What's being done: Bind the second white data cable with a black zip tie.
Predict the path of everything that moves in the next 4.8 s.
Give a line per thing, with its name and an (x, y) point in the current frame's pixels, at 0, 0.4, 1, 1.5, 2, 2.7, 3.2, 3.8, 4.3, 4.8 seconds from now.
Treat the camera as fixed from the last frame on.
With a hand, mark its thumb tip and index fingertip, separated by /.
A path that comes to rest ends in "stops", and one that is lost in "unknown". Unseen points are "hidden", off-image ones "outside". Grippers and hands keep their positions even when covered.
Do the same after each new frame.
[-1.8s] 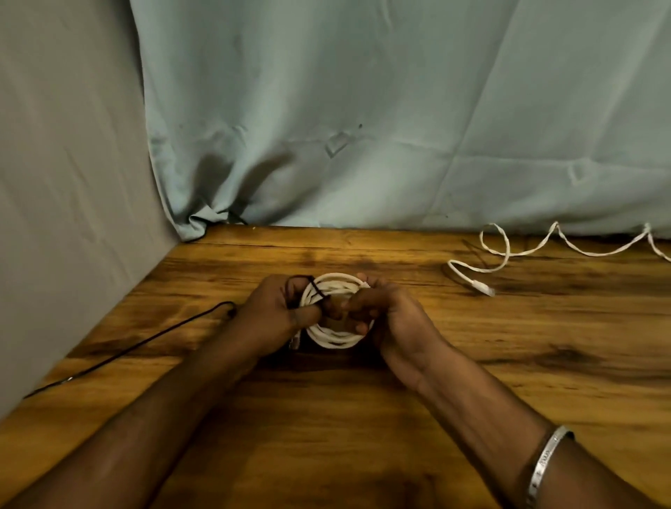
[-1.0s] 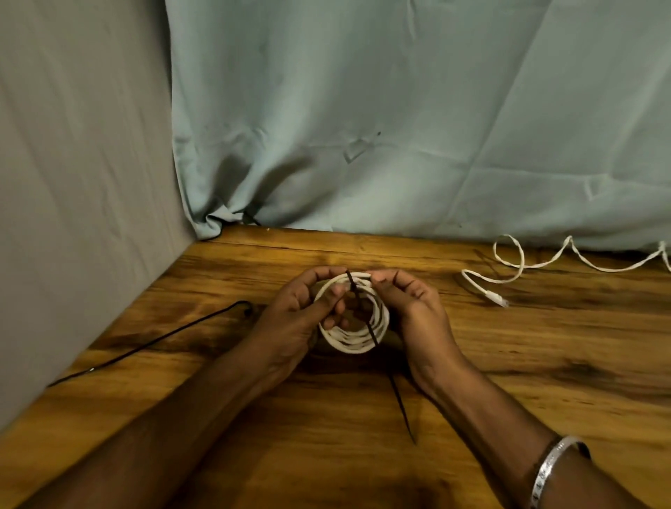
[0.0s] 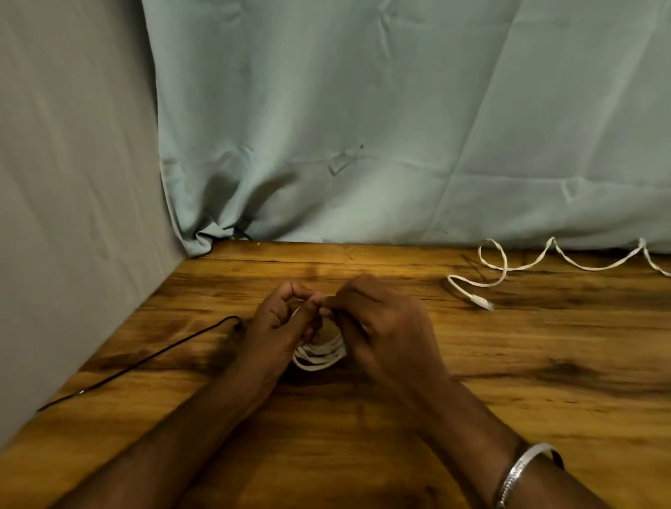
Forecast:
coiled white data cable: (320, 341) (354, 343) (358, 346) (329, 333) (315, 332) (319, 323) (309, 314) (320, 328) (327, 333) (340, 346)
black zip tie: (331, 311) (387, 284) (392, 281) (363, 330) (340, 346) (316, 291) (317, 335) (311, 335) (338, 306) (366, 269)
left hand: (321, 298)/(320, 303) (354, 310)/(358, 320) (365, 317)/(377, 294) (331, 291)/(337, 283) (319, 286)/(328, 289) (318, 298)/(324, 283) (308, 288)/(318, 274) (318, 298)/(330, 285) (337, 308)/(348, 287) (352, 320)/(357, 304)
right hand: (333, 305)/(325, 297) (372, 271)/(375, 283) (381, 267)/(381, 281) (341, 301)/(339, 301) (322, 320)/(320, 317) (312, 322)/(307, 308) (311, 345)/(302, 301) (385, 272)/(314, 325) (346, 283)/(317, 294) (353, 287)/(350, 296)

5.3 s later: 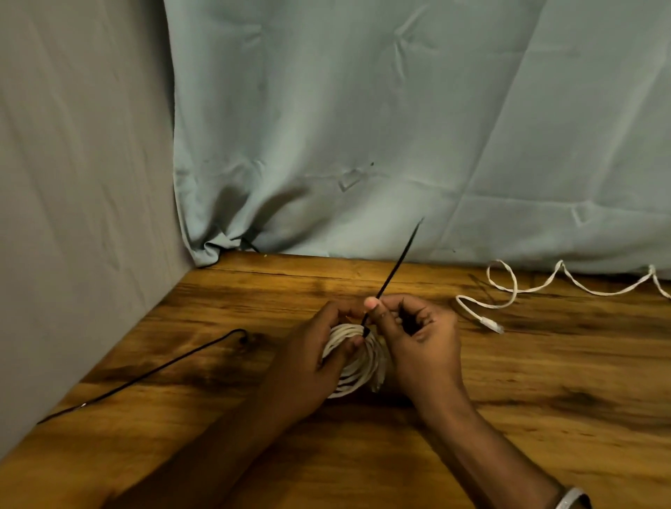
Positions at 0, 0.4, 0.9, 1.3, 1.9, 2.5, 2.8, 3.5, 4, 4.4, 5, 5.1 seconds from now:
coiled white data cable: (355, 361) (329, 348) (328, 349) (322, 345) (345, 348) (361, 375) (362, 368) (344, 346) (341, 349) (341, 346) (361, 354) (364, 354)
black zip tie: (381, 292) (346, 321) (336, 320) (328, 342) (345, 319) (379, 313) (378, 308) (342, 316) (340, 318) (339, 322) (367, 333) (370, 334)
left hand: (362, 334)/(366, 311) (333, 323)/(338, 311) (330, 321)/(338, 311) (329, 321)/(335, 307) (338, 319)/(347, 298) (372, 346)/(379, 329) (365, 334)/(374, 313) (334, 318)/(342, 310) (334, 318)/(343, 307) (334, 314)/(346, 305) (357, 339)/(372, 315) (362, 340)/(374, 314)
right hand: (372, 302)/(368, 306) (336, 331)/(336, 332) (334, 347)/(328, 337) (341, 354)/(326, 346) (363, 309)/(333, 335) (367, 311)/(365, 322) (369, 308)/(367, 311) (336, 336)/(341, 338) (330, 349)/(335, 336) (371, 300)/(346, 314) (361, 318)/(342, 328) (362, 321)/(344, 323)

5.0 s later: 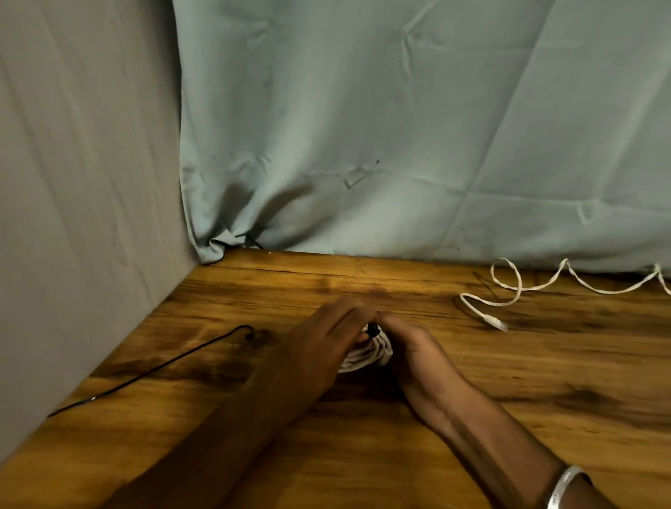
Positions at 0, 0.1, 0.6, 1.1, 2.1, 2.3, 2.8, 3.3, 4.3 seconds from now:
coiled white data cable: (367, 351) (369, 350) (380, 373) (369, 366) (349, 356) stops
black zip tie: (372, 330) (375, 330) (385, 351) (378, 335) (360, 326) stops
left hand: (362, 335)/(377, 312) (367, 336)/(379, 311) (372, 352)/(386, 328) (380, 348)/(380, 317) (356, 329)/(360, 320) stops
right hand: (367, 315)/(347, 324) (368, 317)/(349, 319) (367, 343)/(361, 347) (367, 327)/(373, 336) (368, 322)/(361, 314) (364, 336)/(353, 320) (382, 323)/(377, 323) (382, 325)/(379, 333) (371, 328)/(369, 326)

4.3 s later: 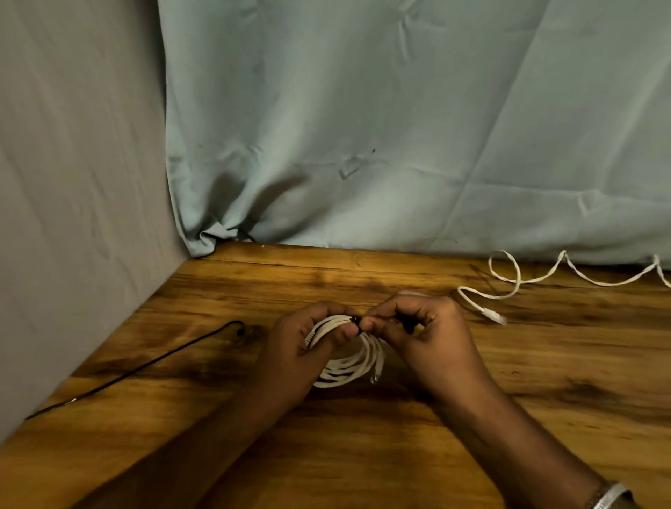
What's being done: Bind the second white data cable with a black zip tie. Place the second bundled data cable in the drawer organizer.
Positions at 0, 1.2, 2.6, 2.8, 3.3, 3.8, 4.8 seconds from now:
coiled white data cable: (345, 352) (347, 351) (339, 328) (337, 330) (333, 341) (352, 331) (347, 311)
black zip tie: (356, 322) (360, 323) hidden hidden (344, 301) (362, 301) (354, 285)
left hand: (352, 323)/(359, 315) (354, 326)/(360, 316) (352, 318)/(367, 295) (351, 314)/(365, 300) (351, 305)/(323, 262) (347, 319)/(346, 295) (314, 319)/(310, 300)
right hand: (367, 322)/(365, 321) (374, 320)/(368, 323) (352, 309)/(356, 314) (345, 317)/(346, 319) (355, 305)/(325, 300) (379, 285)/(370, 293) (380, 314)/(382, 309)

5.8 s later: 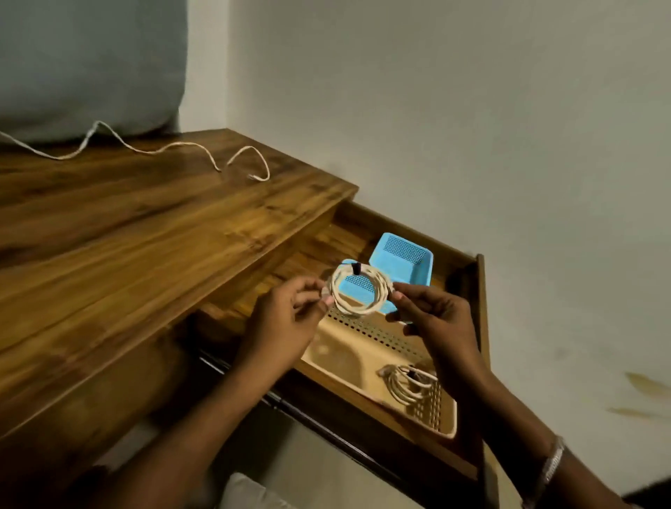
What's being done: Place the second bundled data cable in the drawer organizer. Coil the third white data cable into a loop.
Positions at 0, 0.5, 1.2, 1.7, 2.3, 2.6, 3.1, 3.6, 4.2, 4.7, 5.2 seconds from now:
coiled white data cable: (358, 289) (368, 355) (346, 349) hidden hidden hidden hidden hidden hidden hidden hidden
black zip tie: (356, 269) (365, 340) (343, 334) hidden hidden hidden hidden hidden hidden hidden hidden
twisted white data cable: (100, 124) (100, 124) (100, 124) (128, 135) (47, 179) (42, 178) (42, 192) (97, 238) (87, 253) (97, 280) (79, 230)
left hand: (332, 302)/(329, 287) (357, 357)/(349, 347) (230, 214)/(221, 219) outside outside outside unknown
right hand: (399, 297)/(392, 286) (388, 364)/(383, 363) (291, 205)/(279, 217) outside outside outside outside outside outside outside outside

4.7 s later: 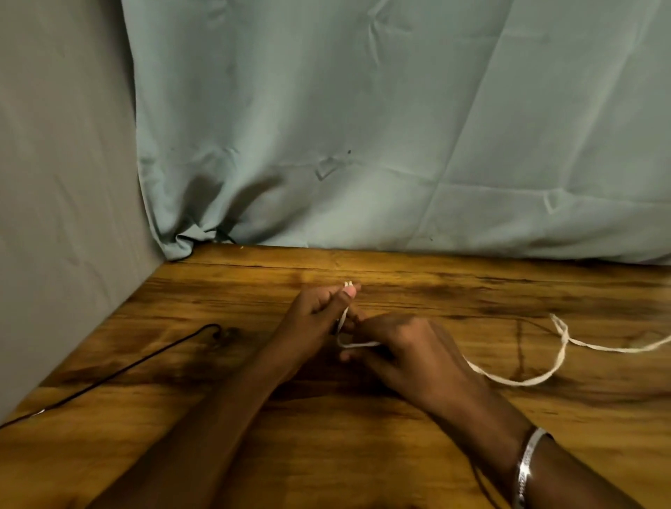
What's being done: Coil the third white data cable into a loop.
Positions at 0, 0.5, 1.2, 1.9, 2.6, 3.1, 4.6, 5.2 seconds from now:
twisted white data cable: (503, 381) (518, 333) (488, 338) (452, 312) (372, 337) (368, 332) (369, 337) (331, 299)
left hand: (351, 286)/(366, 315) (374, 310)/(385, 333) (341, 273)/(353, 300) (307, 264)/(326, 267) (366, 299)/(373, 332) (365, 295)/(372, 319) (373, 301)/(374, 330) (303, 269)/(309, 288)
right hand: (345, 355)/(343, 341) (388, 306)/(388, 307) (376, 308)/(362, 324) (365, 344)/(341, 326) (375, 309)/(374, 310) (376, 300)/(376, 323) (370, 305)/(362, 326) (356, 338)/(335, 308)

